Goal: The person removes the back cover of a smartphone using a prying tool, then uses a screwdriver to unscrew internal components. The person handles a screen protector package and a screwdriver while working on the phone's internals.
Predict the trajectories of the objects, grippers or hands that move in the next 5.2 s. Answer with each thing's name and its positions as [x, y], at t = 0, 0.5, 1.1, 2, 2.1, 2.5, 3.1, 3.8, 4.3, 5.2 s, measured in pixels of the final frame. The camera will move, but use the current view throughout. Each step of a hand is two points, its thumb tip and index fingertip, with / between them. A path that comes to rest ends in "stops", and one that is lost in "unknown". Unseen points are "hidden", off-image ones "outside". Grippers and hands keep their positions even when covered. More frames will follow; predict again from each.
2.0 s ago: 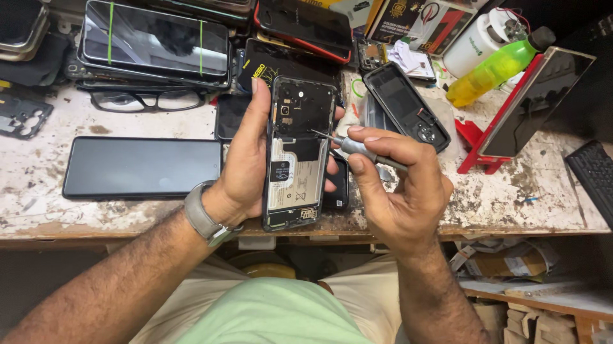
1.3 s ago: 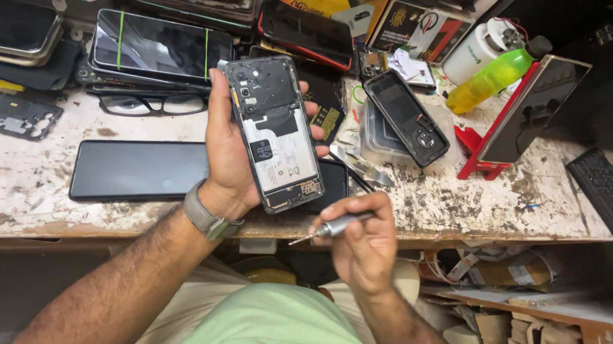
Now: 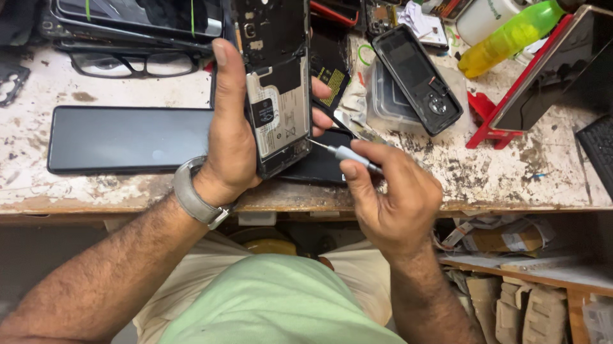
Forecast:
opened smartphone with exposed battery: [275, 84] [279, 88] [284, 92] [280, 108] [276, 105] [277, 103] [282, 100] [278, 86] [294, 112] [280, 104]
silver precision screwdriver: [351, 157] [355, 154] [355, 153] [361, 184] [358, 187] [354, 184] [351, 174] [348, 163] [353, 161] [339, 192]
left hand: [203, 40]/[311, 59] [214, 38]/[313, 71] [225, 36]/[316, 70] [223, 52]/[311, 93] [209, 46]/[310, 82] [201, 46]/[310, 76] [217, 38]/[314, 70] [217, 23]/[309, 64] [257, 57]/[318, 102] [210, 39]/[310, 77]
right hand: [346, 162]/[358, 146] [345, 162]/[369, 120] [362, 162]/[368, 136] [360, 187]/[369, 177] [355, 191]/[365, 181] [349, 189]/[360, 179] [355, 179]/[361, 146] [352, 170]/[356, 148] [348, 170]/[351, 158] [337, 200]/[345, 188]

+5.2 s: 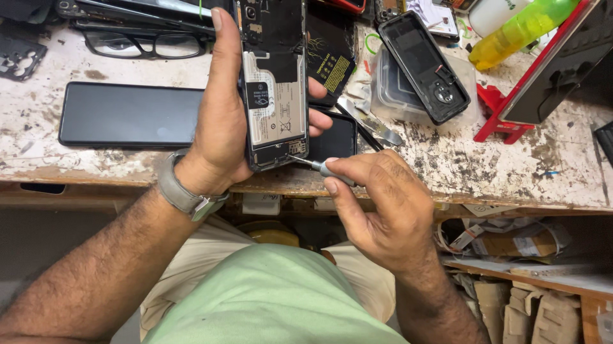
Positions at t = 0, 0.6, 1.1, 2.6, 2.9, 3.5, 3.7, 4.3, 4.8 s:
opened smartphone with exposed battery: [274, 78] [277, 76] [279, 70] [274, 79] [278, 78] [286, 71] [288, 69] [292, 65] [303, 94]
silver precision screwdriver: [332, 171] [325, 165] [332, 160] [332, 176] [321, 175] [326, 164] [329, 162] [332, 157] [342, 151]
left hand: [201, 7]/[306, 53] [208, 3]/[306, 51] outside/[308, 44] [206, 6]/[305, 56] [210, 5]/[308, 55] outside/[318, 48] outside/[318, 43] outside/[319, 44] [265, 32]/[326, 84]
right hand: [331, 180]/[337, 166] [327, 171]/[330, 148] [334, 169]/[347, 134] [339, 183]/[344, 171] [327, 182]/[330, 172] [328, 181]/[341, 138] [330, 170]/[340, 127] [336, 167]/[342, 155] [344, 162]/[346, 149]

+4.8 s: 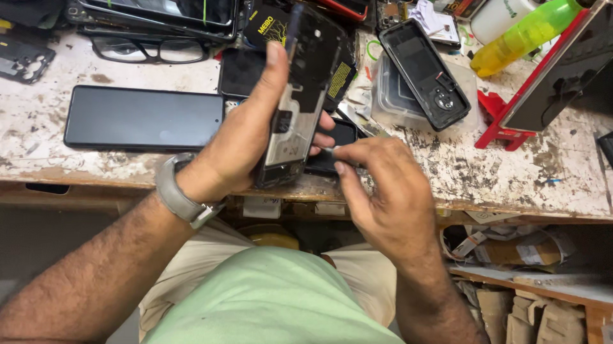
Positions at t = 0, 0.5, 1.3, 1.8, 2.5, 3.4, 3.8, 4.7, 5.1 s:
opened smartphone with exposed battery: [303, 99] [286, 89] [289, 84] [294, 77] [296, 74] [288, 80] [281, 81] [269, 95] [269, 95]
silver precision screwdriver: [341, 156] [315, 175] [312, 166] [317, 161] [321, 155] [316, 164] [340, 152] [320, 177] [315, 175]
left hand: [266, 39]/[326, 89] [231, 17]/[318, 71] [239, 15]/[316, 64] [251, 9]/[320, 57] [259, 4]/[323, 53] [244, 13]/[311, 52] [238, 12]/[306, 58] [198, 29]/[301, 66] [197, 30]/[302, 68]
right hand: [344, 167]/[345, 154] [317, 187]/[326, 176] [312, 171]/[317, 141] [323, 163]/[331, 137] [330, 164]/[336, 145] [330, 176]/[336, 164] [347, 163]/[350, 151] [330, 186]/[334, 174] [322, 186]/[327, 176]

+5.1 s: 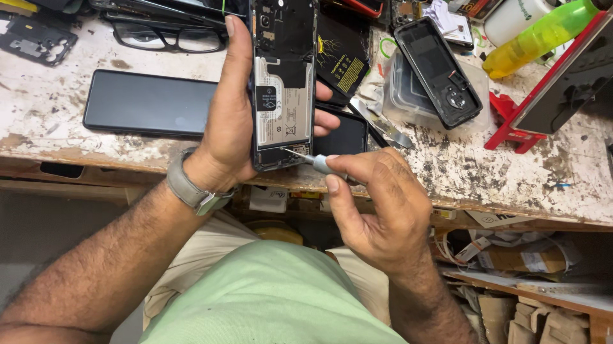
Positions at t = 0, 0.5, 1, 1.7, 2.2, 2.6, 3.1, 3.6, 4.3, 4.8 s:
opened smartphone with exposed battery: [284, 83] [283, 81] [284, 80] [279, 69] [275, 62] [276, 63] [277, 62] [279, 66] [280, 61] [283, 61]
silver precision screwdriver: [326, 164] [328, 161] [320, 159] [342, 156] [354, 163] [336, 162] [326, 169] [317, 166] [323, 161] [328, 157]
left hand: [218, 15]/[316, 59] [218, 14]/[311, 56] [225, 12]/[312, 56] outside/[314, 36] outside/[314, 11] outside/[309, 29] [188, 1]/[311, 20] [198, 6]/[307, 36] [210, 5]/[305, 32] [218, 6]/[308, 34]
right hand: [332, 176]/[338, 165] [333, 172]/[339, 160] [326, 169]/[331, 152] [355, 158]/[357, 147] [368, 163]/[370, 152] [348, 164]/[351, 156] [338, 171]/[342, 163] [321, 166]/[327, 154] [323, 162]/[337, 128] [333, 162]/[339, 136]

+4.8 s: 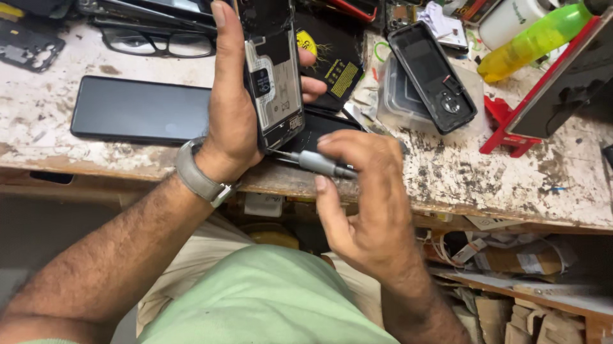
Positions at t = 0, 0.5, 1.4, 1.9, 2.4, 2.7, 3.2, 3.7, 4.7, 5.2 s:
opened smartphone with exposed battery: [272, 65] [277, 63] [293, 100] [287, 97] [276, 110] [280, 124] [281, 125] [282, 127] [283, 128] [287, 130]
silver precision screwdriver: [317, 162] [315, 159] [352, 149] [381, 146] [386, 137] [369, 123] [354, 116] [352, 116] [354, 122] [356, 112]
left hand: [202, 10]/[298, 38] [206, 7]/[302, 41] [247, 32]/[327, 80] [235, 25]/[318, 73] [224, 29]/[325, 66] [232, 40]/[325, 75] [238, 44]/[326, 76] [239, 47]/[326, 80] [243, 45]/[321, 80] [251, 51]/[324, 87]
right hand: [323, 168]/[328, 140] [324, 173]/[321, 160] [357, 159]/[353, 147] [389, 153]/[390, 144] [391, 143]/[400, 132] [372, 136]/[382, 119] [354, 124]/[363, 110] [358, 113]/[364, 109] [368, 124]/[378, 91] [369, 106]/[370, 93]

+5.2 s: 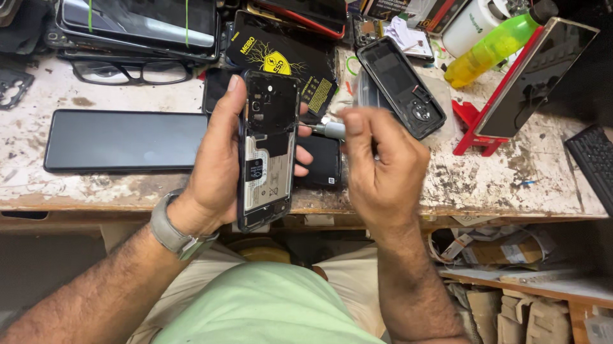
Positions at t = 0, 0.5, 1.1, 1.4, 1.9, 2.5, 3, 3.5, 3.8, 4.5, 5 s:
opened smartphone with exposed battery: [269, 152] [266, 152] [266, 176] [277, 185] [273, 186] [276, 187] [275, 185] [272, 186] [268, 182] [262, 178] [262, 191]
silver precision screwdriver: [335, 130] [340, 132] [347, 143] [340, 155] [345, 151] [350, 155] [350, 152] [347, 153] [345, 145] [342, 142] [329, 155]
left hand: [228, 80]/[303, 107] [224, 78]/[301, 106] [227, 103]/[299, 129] [245, 115]/[318, 153] [237, 114]/[309, 136] [241, 115]/[311, 137] [236, 112]/[314, 135] [238, 115]/[309, 136] [234, 109]/[304, 129] [227, 105]/[297, 128] [223, 118]/[295, 141]
right hand: [347, 124]/[347, 111] [338, 133]/[357, 105] [348, 150]/[347, 139] [343, 161]/[343, 150] [348, 156]/[354, 146] [342, 157]/[351, 145] [349, 151]/[356, 144] [347, 156]/[355, 137] [335, 150]/[353, 119] [333, 148]/[353, 119] [330, 161]/[333, 147]

